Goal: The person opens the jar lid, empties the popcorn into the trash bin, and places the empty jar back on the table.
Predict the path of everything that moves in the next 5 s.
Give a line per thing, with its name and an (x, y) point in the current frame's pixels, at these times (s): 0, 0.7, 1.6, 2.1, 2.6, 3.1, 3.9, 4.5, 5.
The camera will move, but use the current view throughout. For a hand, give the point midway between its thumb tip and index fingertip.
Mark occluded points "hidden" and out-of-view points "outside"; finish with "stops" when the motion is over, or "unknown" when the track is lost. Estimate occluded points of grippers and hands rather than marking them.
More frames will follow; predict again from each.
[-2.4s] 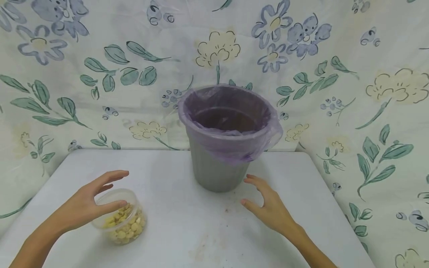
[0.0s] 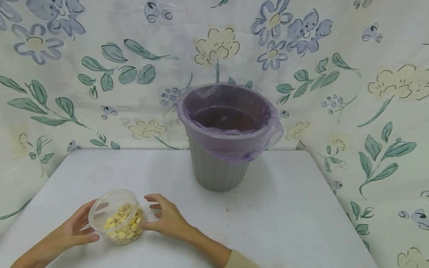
clear plastic jar: (119, 218) (117, 218) (131, 210) (149, 205) (171, 197) (204, 195) (226, 208) stops
clear round jar lid: (113, 209) (113, 209) (127, 201) (145, 196) (167, 188) (201, 187) (223, 194) stops
yellow popcorn: (124, 224) (123, 223) (136, 217) (153, 211) (173, 205) (201, 203) (223, 213) stops
left hand: (93, 211) (99, 212) (113, 205) (129, 200) (152, 194) (180, 194) (209, 184) (212, 190) (214, 191)
right hand: (132, 210) (125, 213) (136, 205) (151, 200) (169, 193) (194, 193) (213, 199) stops

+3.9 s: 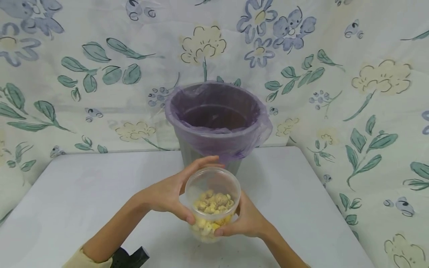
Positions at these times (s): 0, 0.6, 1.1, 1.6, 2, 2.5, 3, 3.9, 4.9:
clear plastic jar: (212, 205) (213, 207) (214, 207) (218, 212) (217, 218) (218, 212) (219, 202) (217, 208) (217, 213)
clear round jar lid: (212, 193) (213, 194) (215, 193) (220, 199) (218, 205) (220, 200) (219, 192) (219, 196) (218, 202)
yellow popcorn: (212, 211) (213, 212) (215, 211) (217, 216) (217, 221) (218, 216) (219, 205) (217, 213) (216, 217)
left hand: (198, 183) (202, 189) (204, 190) (204, 196) (206, 203) (207, 198) (205, 189) (206, 191) (205, 194)
right hand: (204, 199) (203, 198) (203, 199) (206, 207) (206, 214) (206, 205) (208, 198) (206, 203) (206, 209)

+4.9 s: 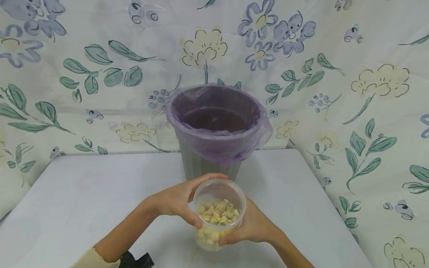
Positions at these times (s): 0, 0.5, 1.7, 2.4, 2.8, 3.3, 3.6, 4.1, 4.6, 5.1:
clear plastic jar: (218, 215) (220, 202) (222, 202) (223, 204) (222, 207) (223, 200) (223, 203) (226, 200) (238, 199) (248, 200)
clear round jar lid: (219, 204) (222, 191) (225, 191) (226, 193) (225, 195) (226, 189) (226, 192) (223, 184) (190, 185) (160, 200)
yellow popcorn: (217, 219) (220, 206) (222, 207) (222, 210) (222, 213) (223, 206) (223, 208) (225, 206) (237, 203) (247, 204)
left hand: (206, 196) (209, 188) (210, 187) (204, 185) (210, 190) (210, 187) (209, 186) (207, 182) (175, 183) (149, 196)
right hand: (207, 211) (208, 199) (209, 200) (211, 201) (210, 206) (211, 198) (211, 200) (214, 197) (226, 195) (236, 196)

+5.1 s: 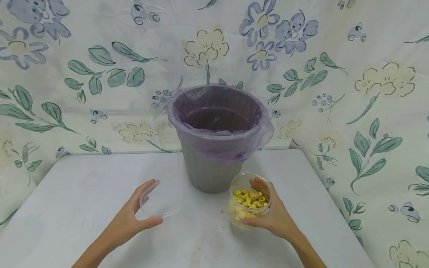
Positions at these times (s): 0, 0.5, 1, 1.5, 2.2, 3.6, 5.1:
clear plastic jar: (249, 200) (258, 199) (265, 195) (273, 187) (282, 176) (297, 139) (292, 101)
clear round jar lid: (161, 199) (146, 224) (139, 229) (137, 231) stops
yellow popcorn: (249, 205) (257, 204) (263, 200) (271, 191) (280, 181) (296, 145) (295, 107)
left hand: (151, 195) (135, 212) (128, 226) (124, 230) (130, 193) (161, 118) (179, 105)
right hand: (237, 196) (246, 196) (253, 191) (262, 183) (270, 174) (285, 137) (279, 103)

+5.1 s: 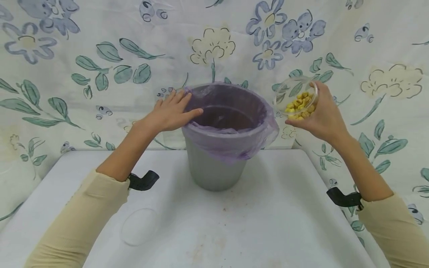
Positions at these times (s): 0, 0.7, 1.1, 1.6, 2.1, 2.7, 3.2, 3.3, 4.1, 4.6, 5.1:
clear plastic jar: (298, 100) (290, 90) (285, 86) (281, 85) (277, 84) (271, 83) (271, 83) stops
yellow popcorn: (300, 106) (295, 96) (290, 92) (282, 93) (276, 92) (268, 92) (267, 92) (267, 92) (265, 94) (259, 102) (261, 100)
right hand: (285, 103) (281, 93) (277, 89) (272, 86) (265, 84) (260, 84) (259, 83) (259, 83) (258, 83) (256, 80) (256, 85)

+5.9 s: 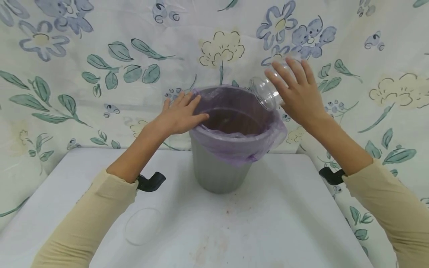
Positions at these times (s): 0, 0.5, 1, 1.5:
clear plastic jar: (275, 87) (299, 88) (311, 118) (305, 150)
right hand: (264, 86) (284, 92) (297, 115) (292, 146)

